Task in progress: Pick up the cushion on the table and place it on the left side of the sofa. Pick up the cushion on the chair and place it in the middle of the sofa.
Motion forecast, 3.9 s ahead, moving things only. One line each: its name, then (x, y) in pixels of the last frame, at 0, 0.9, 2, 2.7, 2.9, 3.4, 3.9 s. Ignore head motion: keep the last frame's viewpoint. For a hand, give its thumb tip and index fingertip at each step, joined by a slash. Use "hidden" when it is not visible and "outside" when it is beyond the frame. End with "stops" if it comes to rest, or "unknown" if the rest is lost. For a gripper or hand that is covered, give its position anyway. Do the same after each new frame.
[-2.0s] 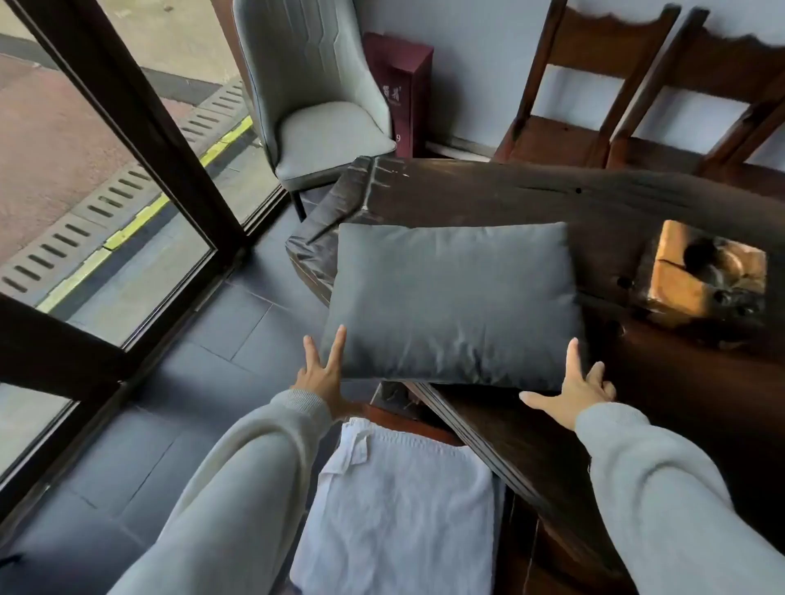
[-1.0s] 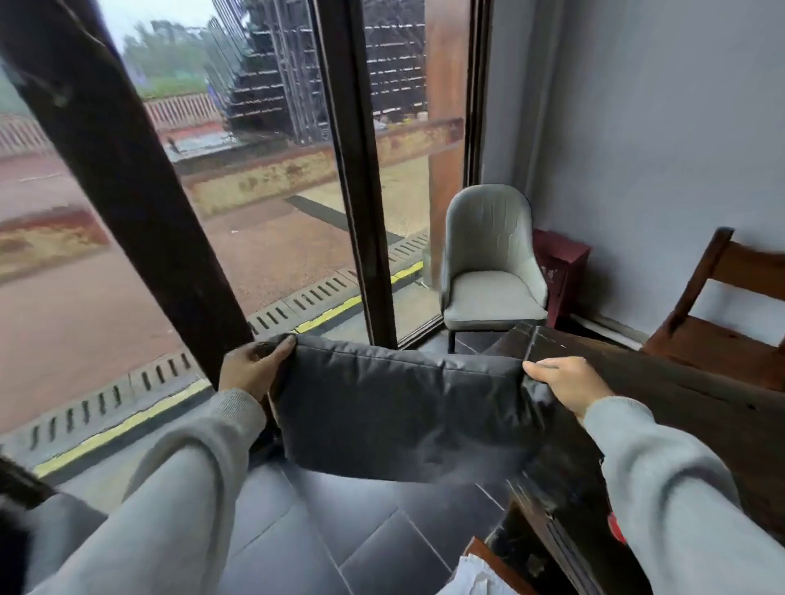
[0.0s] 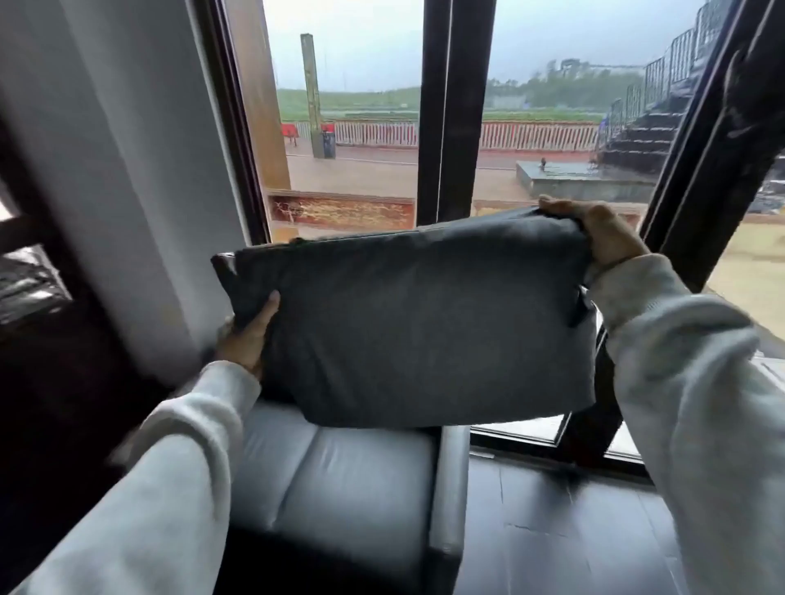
large dark gray cushion: (423, 321) (353, 322) (378, 377) stops
left hand: (283, 291)/(281, 304) (303, 297)/(295, 299) (338, 358)/(332, 366) (394, 346)/(395, 324) (436, 352)/(444, 326) outside unknown
right hand: (539, 207)/(543, 211) (415, 312)/(418, 306) (424, 362)/(429, 373) (432, 352)/(464, 342) (467, 362)/(513, 353) outside unknown

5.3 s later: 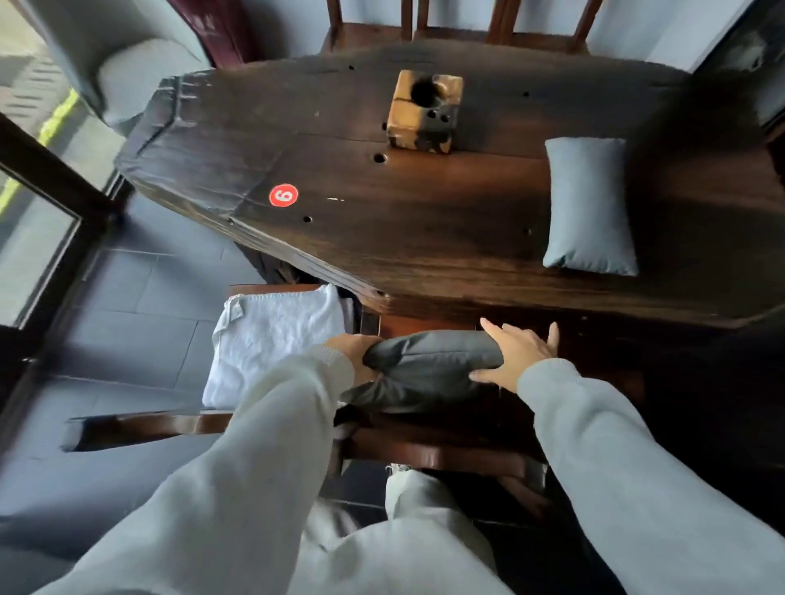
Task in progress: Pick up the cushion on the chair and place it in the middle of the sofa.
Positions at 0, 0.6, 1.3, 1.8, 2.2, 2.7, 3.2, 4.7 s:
large dark gray cushion: (427, 368) (391, 340) outside outside hidden hidden hidden outside
left hand: (378, 372)/(386, 343) (326, 360)/(300, 309) unknown
right hand: (467, 370)/(483, 317) (408, 312)/(395, 289) unknown

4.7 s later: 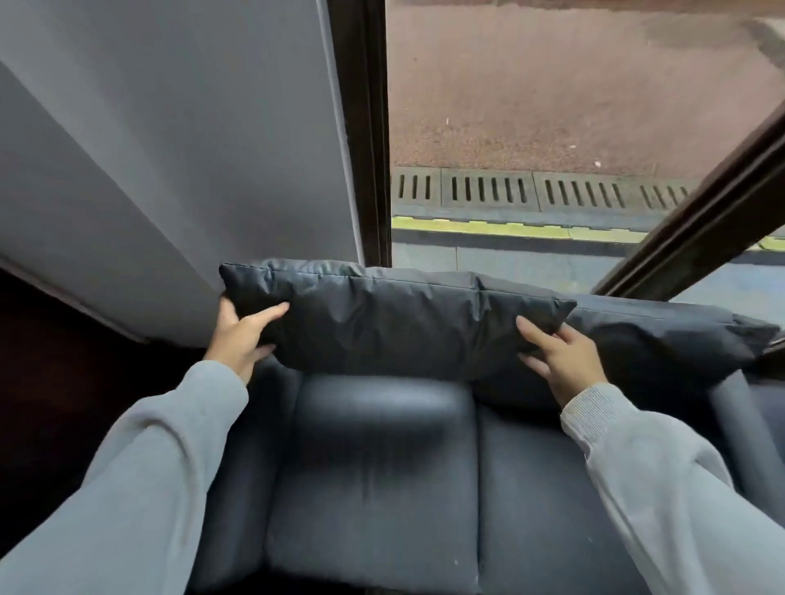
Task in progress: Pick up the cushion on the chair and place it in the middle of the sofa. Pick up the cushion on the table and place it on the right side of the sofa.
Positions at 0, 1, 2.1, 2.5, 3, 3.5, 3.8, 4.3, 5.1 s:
large dark gray cushion: (392, 321) (396, 329) (372, 293) stops
left hand: (287, 308)/(259, 284) (316, 299)/(285, 294) (575, 404)/(540, 323) unknown
right hand: (517, 326)/(523, 319) (474, 310)/(483, 322) (637, 424)/(695, 361) unknown

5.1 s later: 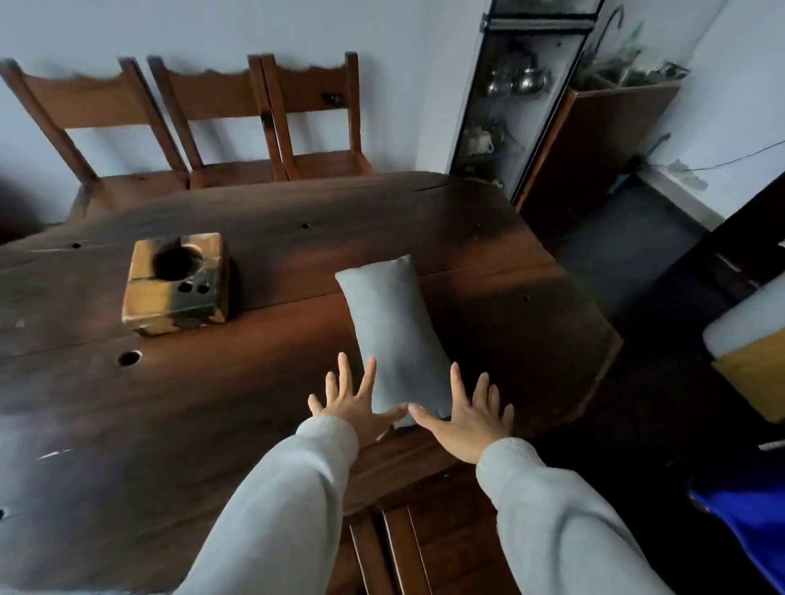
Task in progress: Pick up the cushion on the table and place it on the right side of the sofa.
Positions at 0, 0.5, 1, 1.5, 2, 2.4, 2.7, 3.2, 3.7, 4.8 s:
small narrow gray cushion: (395, 337) (383, 331) (363, 283) outside hidden hidden hidden hidden hidden hidden
left hand: (406, 404)/(369, 355) (395, 359)/(360, 370) (334, 348)/(302, 288) unknown
right hand: (413, 402)/(457, 362) (401, 379)/(428, 372) (423, 296)/(469, 262) unknown

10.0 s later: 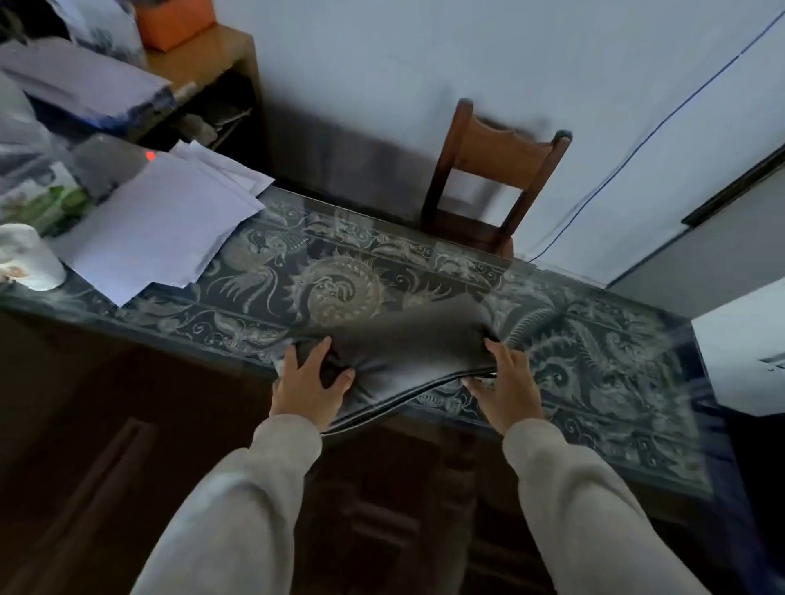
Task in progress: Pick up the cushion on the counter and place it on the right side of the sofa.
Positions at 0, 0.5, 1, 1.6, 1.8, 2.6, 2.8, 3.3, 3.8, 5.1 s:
small narrow gray cushion: (399, 356) (392, 364) (290, 554) hidden hidden hidden hidden hidden hidden hidden
left hand: (351, 370)/(329, 337) (345, 386)/(278, 343) outside unknown
right hand: (467, 382)/(486, 344) (476, 378)/(504, 363) (466, 591)/(465, 459) unknown

